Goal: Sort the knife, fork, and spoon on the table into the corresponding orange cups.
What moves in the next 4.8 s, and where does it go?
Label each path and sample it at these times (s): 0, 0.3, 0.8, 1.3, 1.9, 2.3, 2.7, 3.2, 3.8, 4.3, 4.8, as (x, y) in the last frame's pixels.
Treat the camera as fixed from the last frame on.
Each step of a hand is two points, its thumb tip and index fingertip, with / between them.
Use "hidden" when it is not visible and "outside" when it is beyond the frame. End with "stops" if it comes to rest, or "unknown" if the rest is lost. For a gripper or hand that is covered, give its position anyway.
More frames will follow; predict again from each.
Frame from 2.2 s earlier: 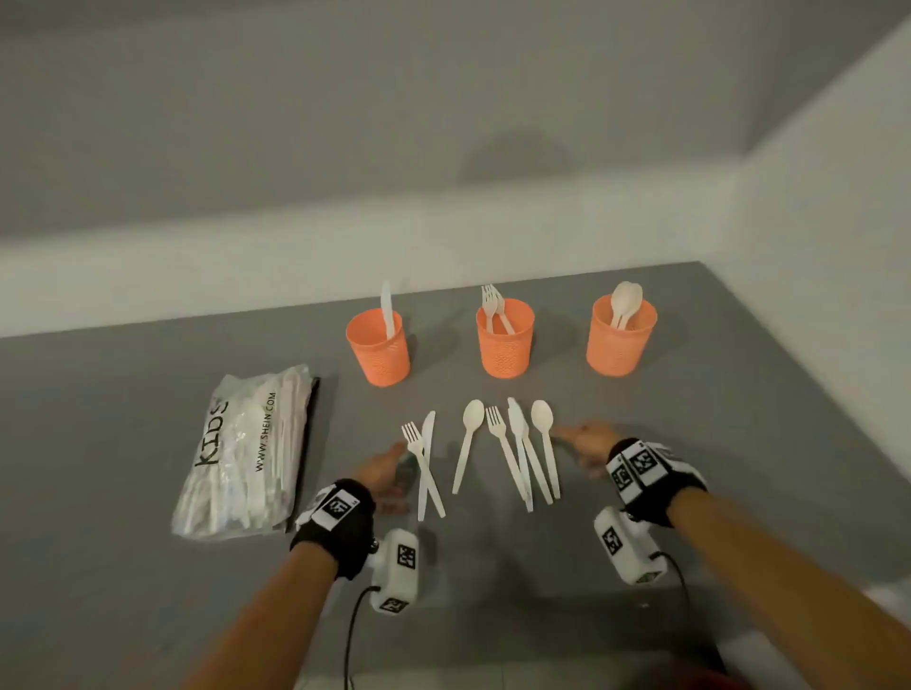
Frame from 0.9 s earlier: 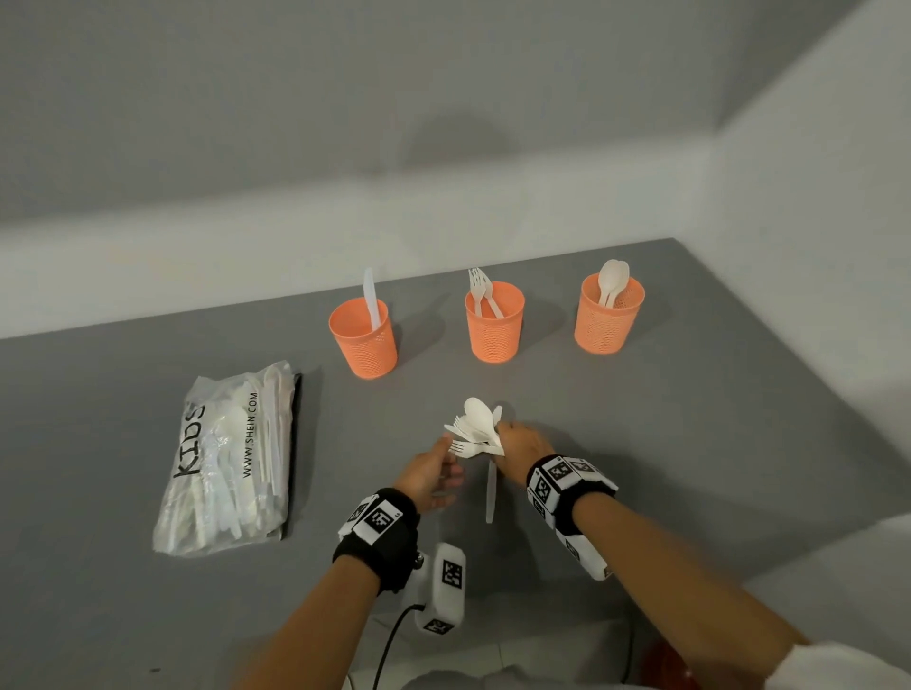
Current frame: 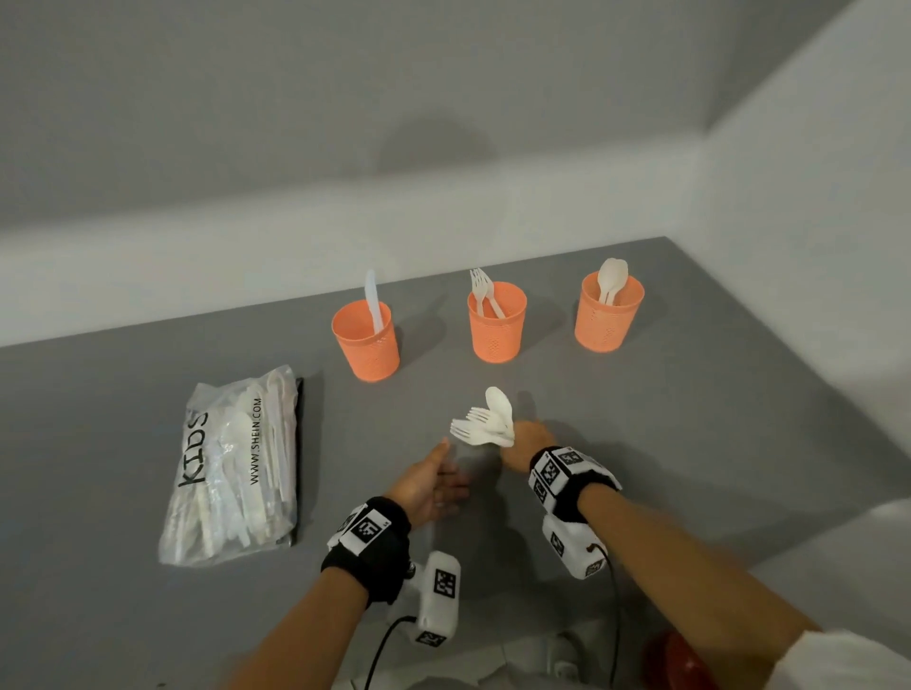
bunch of white plastic cutlery: (487, 423) (511, 361) (539, 322) (525, 323) (487, 342) (491, 342) (505, 337) (506, 338) (493, 338) (505, 336) (515, 334)
pair of white plastic knives: hidden hidden hidden hidden (454, 314) (451, 337) (400, 306) (360, 304) stops
left hand: (449, 438)/(466, 466) (462, 415)/(494, 442) (519, 367)/(544, 371) (509, 357)/(542, 357) (448, 315)/(453, 323) (444, 317)/(450, 326) (373, 268)/(374, 279) (349, 276)/(340, 250) (480, 320)/(481, 343) (496, 333)/(493, 346) (504, 322)/(509, 337)
right hand: (506, 442)/(503, 436) (481, 371)/(490, 366) (505, 335)/(512, 315) (497, 323)/(496, 323) (464, 337)/(447, 349) (463, 343)/(449, 351) (480, 341)/(469, 351) (487, 342)/(479, 352) (488, 335)/(475, 355) (504, 344)/(483, 350) (515, 337)/(493, 349)

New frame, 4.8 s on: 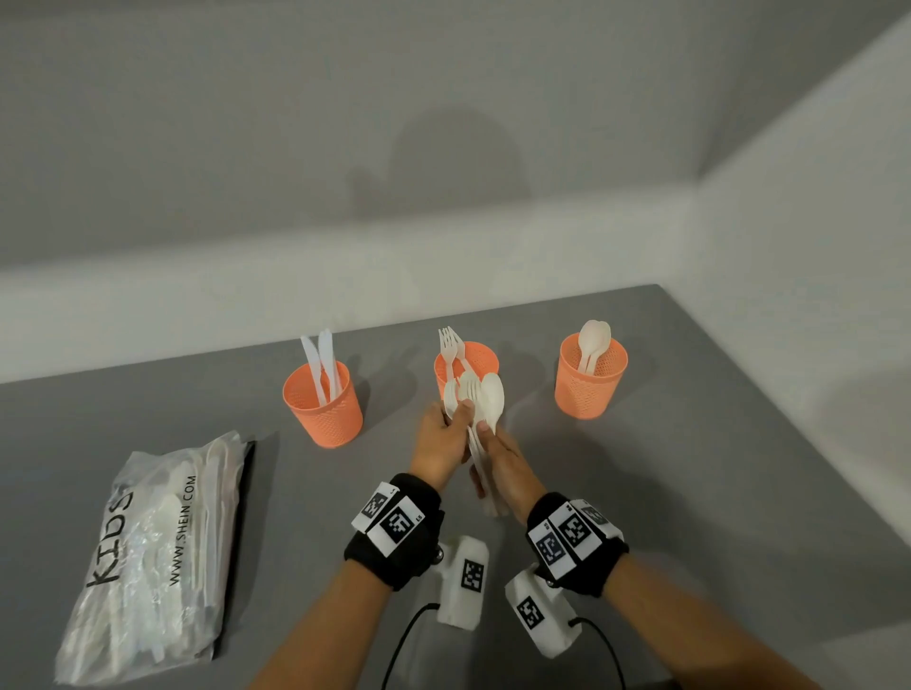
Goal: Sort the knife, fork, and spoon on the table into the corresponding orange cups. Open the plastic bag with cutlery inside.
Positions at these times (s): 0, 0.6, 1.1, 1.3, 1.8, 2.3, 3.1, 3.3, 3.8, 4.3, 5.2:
bunch of white plastic cutlery: (478, 415) (477, 406) (510, 413) (515, 411) (521, 409) (540, 380) (600, 319) (598, 333) (598, 348) stops
few white plastic forks: hidden hidden (440, 402) (442, 417) (480, 421) (477, 401) (457, 325) (469, 354) (453, 356) stops
left hand: (467, 399)/(473, 417) (474, 397)/(468, 411) (409, 367)/(423, 376) (448, 396)/(451, 395) (514, 394)/(505, 403) (470, 372)/(489, 379) (467, 310)/(464, 327) (481, 320)/(459, 335) (378, 338)/(386, 336) unknown
right hand: (479, 418)/(456, 428) (477, 413)/(459, 414) (512, 414)/(488, 421) (517, 401)/(492, 413) (509, 402)/(498, 431) (547, 384)/(535, 400) (577, 320)/(587, 329) (582, 323)/(592, 302) (525, 368)/(510, 362) unknown

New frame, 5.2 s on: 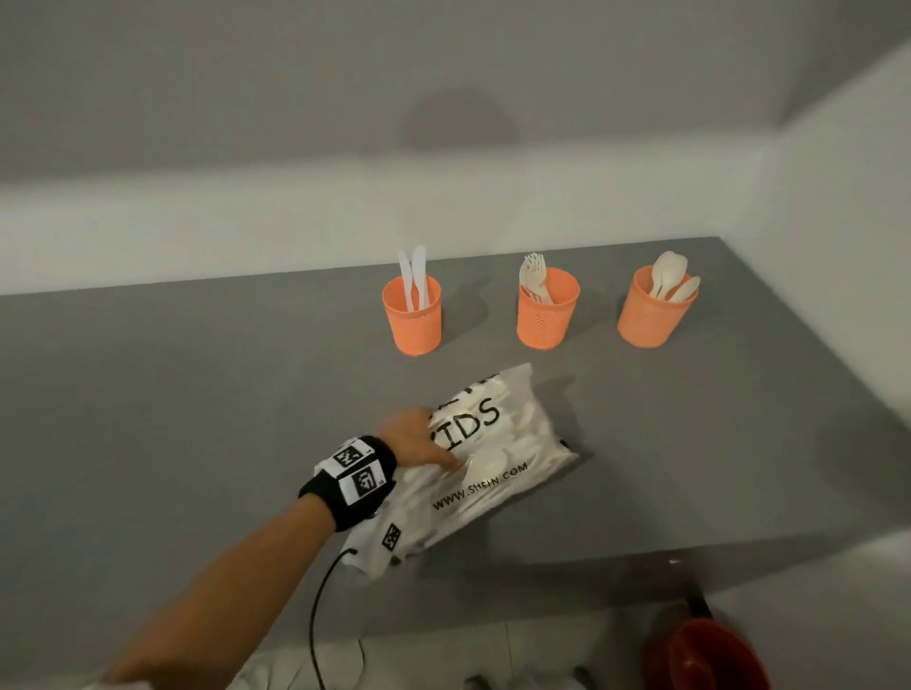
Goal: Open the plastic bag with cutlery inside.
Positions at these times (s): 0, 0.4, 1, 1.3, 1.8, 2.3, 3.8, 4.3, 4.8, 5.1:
translucent SHEIN plastic bag: hidden hidden hidden (534, 420) (519, 383) (526, 385) (527, 384) (528, 391) (542, 368) (531, 381)

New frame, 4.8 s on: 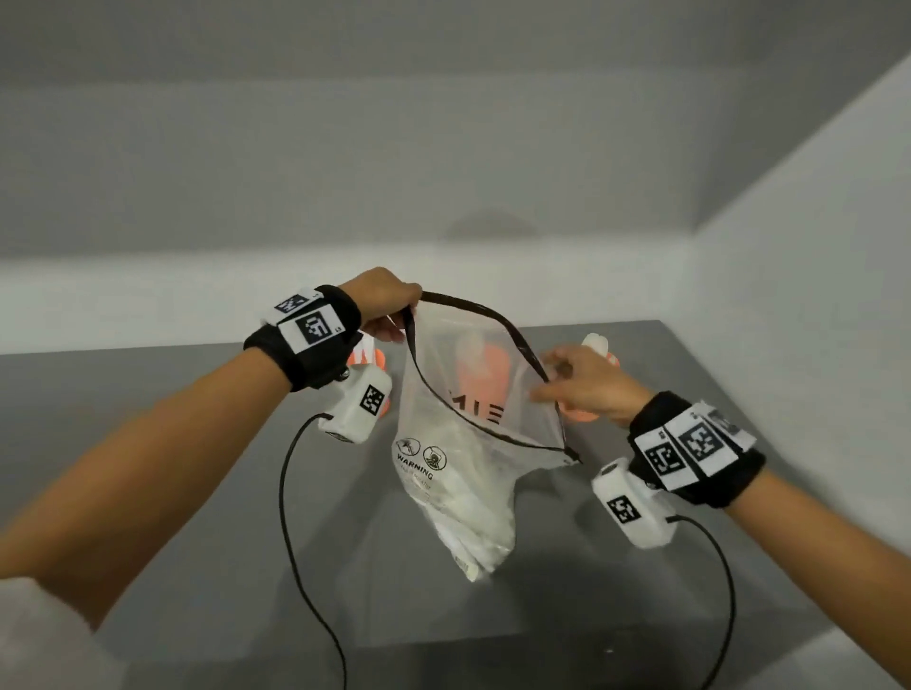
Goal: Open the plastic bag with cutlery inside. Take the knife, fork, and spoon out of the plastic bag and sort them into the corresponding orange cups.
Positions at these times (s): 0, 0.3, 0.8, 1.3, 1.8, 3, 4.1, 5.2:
translucent SHEIN plastic bag: (467, 434) (459, 446) (486, 439) (486, 452) (499, 456) (495, 483) (494, 488) (496, 469)
left hand: (412, 301)/(410, 316) (404, 323)/(419, 310) (448, 395)/(416, 416) (430, 399)/(441, 400) (425, 424)/(443, 426) (449, 436)/(456, 463) (453, 486)/(432, 474) (431, 471)/(439, 434)
right hand: (522, 392)/(529, 382) (533, 442)/(527, 461) (565, 353)/(563, 345) (529, 444)/(533, 463) (573, 366)/(579, 392) (566, 422)/(554, 436) (565, 436)/(548, 439) (564, 473)/(547, 426)

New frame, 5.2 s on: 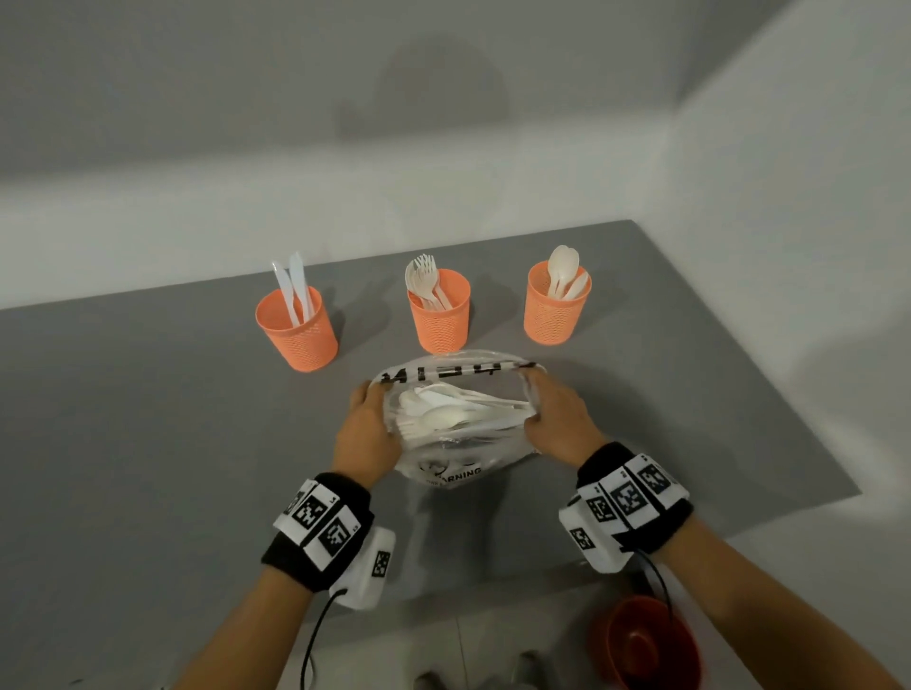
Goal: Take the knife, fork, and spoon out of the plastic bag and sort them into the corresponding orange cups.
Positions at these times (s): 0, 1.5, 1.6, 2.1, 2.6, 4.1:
translucent SHEIN plastic bag: (458, 420) (477, 420) (479, 420) (475, 417) stops
handful of white plastic cutlery: (458, 410) (457, 392) (458, 390) (470, 385) (480, 357) (491, 314)
left hand: (385, 430)/(391, 386) (422, 418)/(418, 367) (421, 415)/(416, 366) (418, 407)/(415, 363) (421, 403)/(415, 363) (471, 363)/(494, 380)
right hand: (533, 417)/(513, 365) (474, 424)/(473, 387) (477, 417)/(475, 379) (475, 407)/(476, 373) (475, 376)/(468, 353) (456, 328)/(465, 350)

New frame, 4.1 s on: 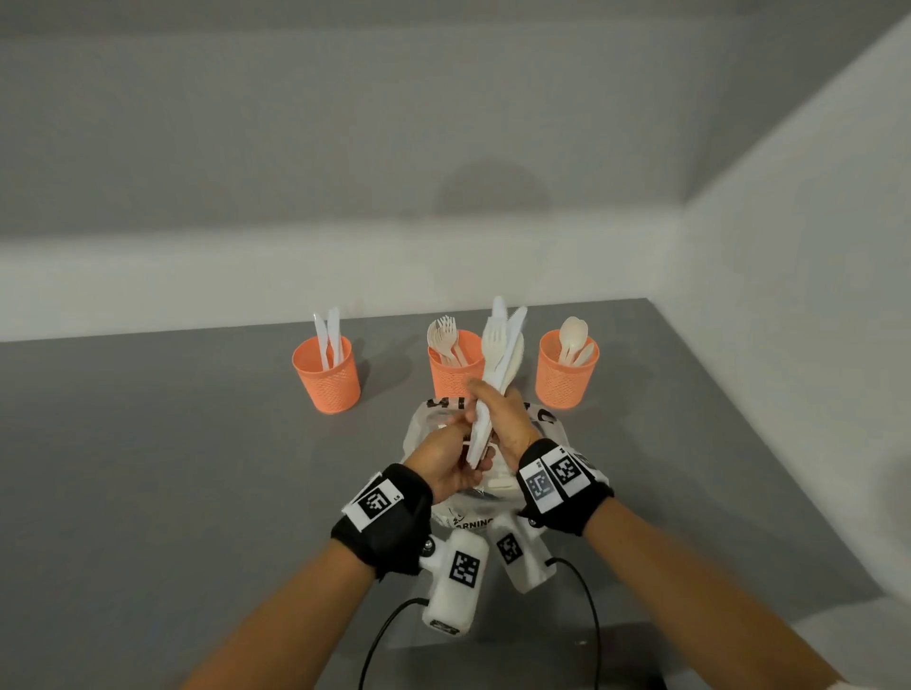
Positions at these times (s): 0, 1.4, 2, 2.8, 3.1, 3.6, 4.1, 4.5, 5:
handful of white plastic cutlery: (495, 370) (517, 397) (528, 387) (502, 389) (459, 368) (456, 362) (444, 364) (447, 368) (474, 382)
few white plastic knives: hidden (463, 381) (491, 344) (418, 351) (357, 345) (293, 281) (330, 318) (328, 339) (328, 339)
left hand: (474, 414)/(493, 431) (463, 363)/(475, 364) (522, 350)/(506, 353) (416, 338)/(428, 346) (350, 315)/(362, 319) (298, 260)/(310, 295) (334, 297)/(343, 298) (418, 321)/(416, 325) (446, 337)/(449, 345)
right hand: (463, 381)/(468, 401) (496, 402)/(490, 418) (520, 412)/(522, 398) (487, 389)/(483, 404) (449, 377)/(443, 396) (438, 365)/(446, 380) (424, 377)/(416, 377) (424, 380)/(419, 382) (453, 397)/(444, 398)

